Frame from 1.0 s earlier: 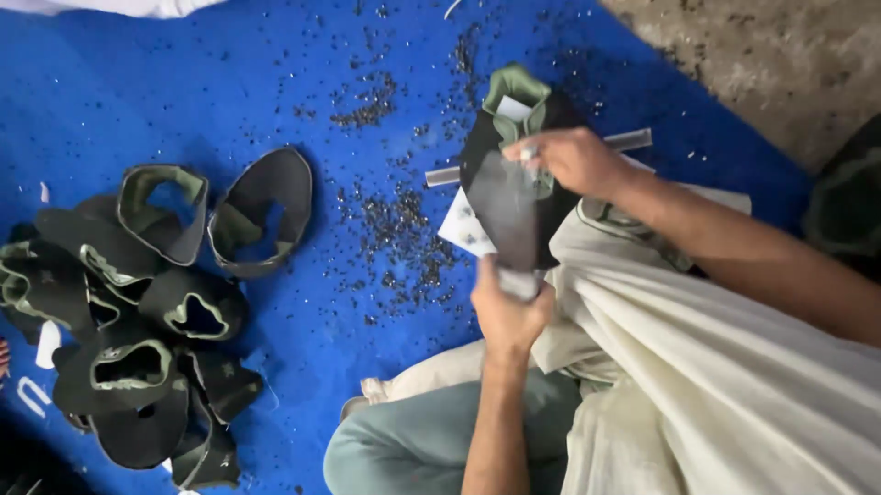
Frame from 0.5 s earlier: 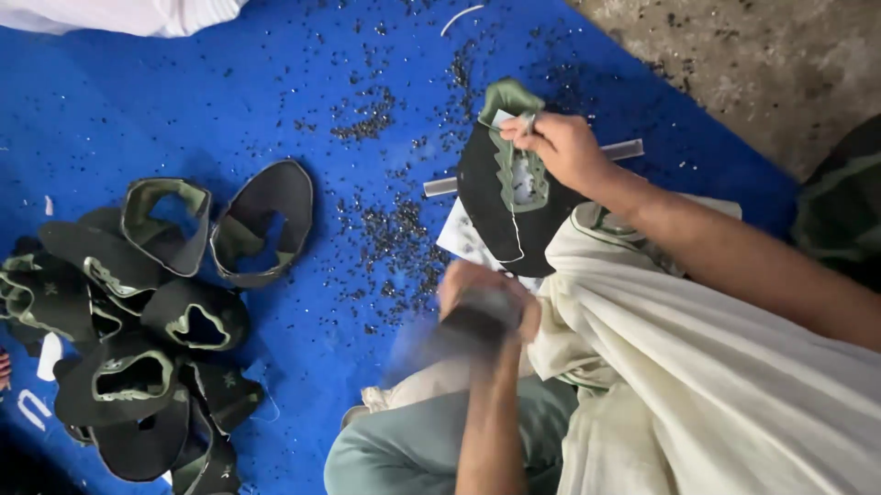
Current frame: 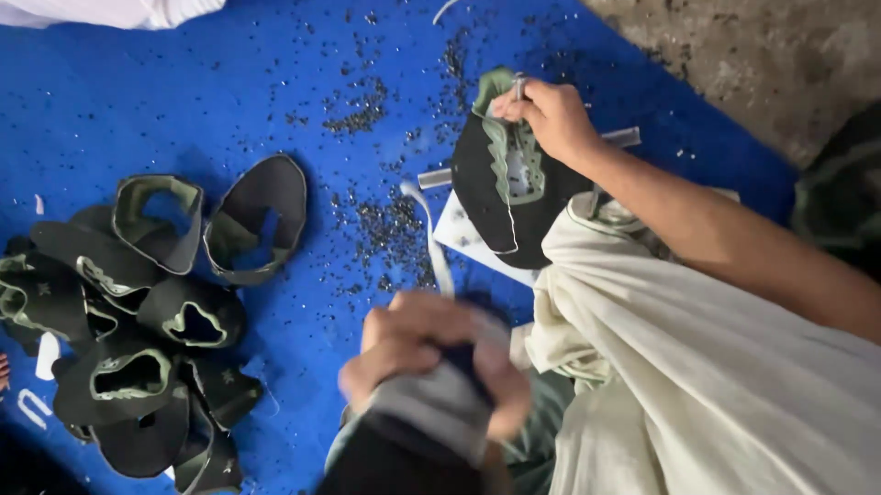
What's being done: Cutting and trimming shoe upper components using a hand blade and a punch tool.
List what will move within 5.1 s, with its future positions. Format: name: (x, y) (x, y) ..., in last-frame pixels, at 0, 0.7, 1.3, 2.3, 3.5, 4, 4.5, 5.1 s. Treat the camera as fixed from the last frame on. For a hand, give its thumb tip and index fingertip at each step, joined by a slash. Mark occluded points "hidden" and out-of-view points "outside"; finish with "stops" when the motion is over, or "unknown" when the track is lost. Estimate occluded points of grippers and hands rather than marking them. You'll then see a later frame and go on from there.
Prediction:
flat metal blade with cloth-wrapped handle: (410, 440) (251, 450) (433, 297) (478, 235) (486, 201) (508, 361) stops
small metal punch: (519, 89) (506, 110) (495, 127) hidden hidden (616, 82) (686, 61) (846, 97)
black shoe upper with green trim and loose thread: (516, 176) (516, 176) (516, 176) (516, 176) (516, 176) (516, 176) (321, 120) (128, 377)
black shoe upper with green trim: hidden hidden hidden hidden hidden hidden outside (722, 117)
left hand: (509, 300)/(455, 303) (486, 375)/(431, 372) (496, 334)/(461, 330) (505, 282)/(473, 280) (500, 272)/(462, 253) (494, 322)/(450, 294) (385, 188)/(354, 176) (522, 282)/(518, 262)

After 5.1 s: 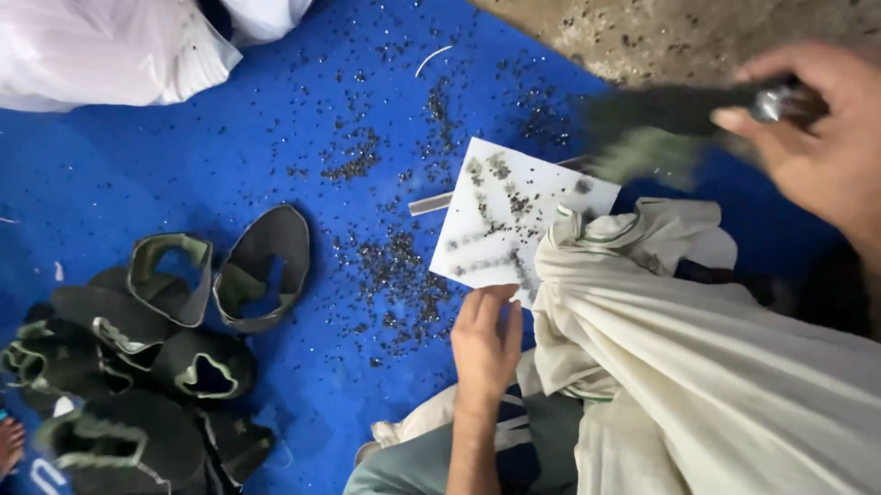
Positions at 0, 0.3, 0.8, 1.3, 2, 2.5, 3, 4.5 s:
flat metal blade with cloth-wrapped handle: (511, 412) (511, 412) (511, 412) (511, 412) (511, 412) (474, 382) (491, 301) (464, 267)
small metal punch: (774, 103) (578, 186) hidden hidden (499, 177) (493, 198) (514, 190) (501, 127)
black shoe upper with green trim: (668, 131) (477, 205) (450, 124) (494, 197) stops
left hand: (505, 301)/(498, 282) (520, 270)/(458, 234) (409, 142)/(399, 132) (481, 276)/(493, 243) (527, 376)/(485, 335) (517, 417)/(453, 354) (521, 335)/(490, 322) (509, 314)/(476, 307)
right hand: (719, 108)/(743, 82) (557, 204)/(559, 179) (490, 136)/(488, 97) (561, 229)/(524, 205) (497, 186)/(493, 190) (496, 206)/(489, 207) (503, 202)/(495, 205) (491, 133)/(488, 143)

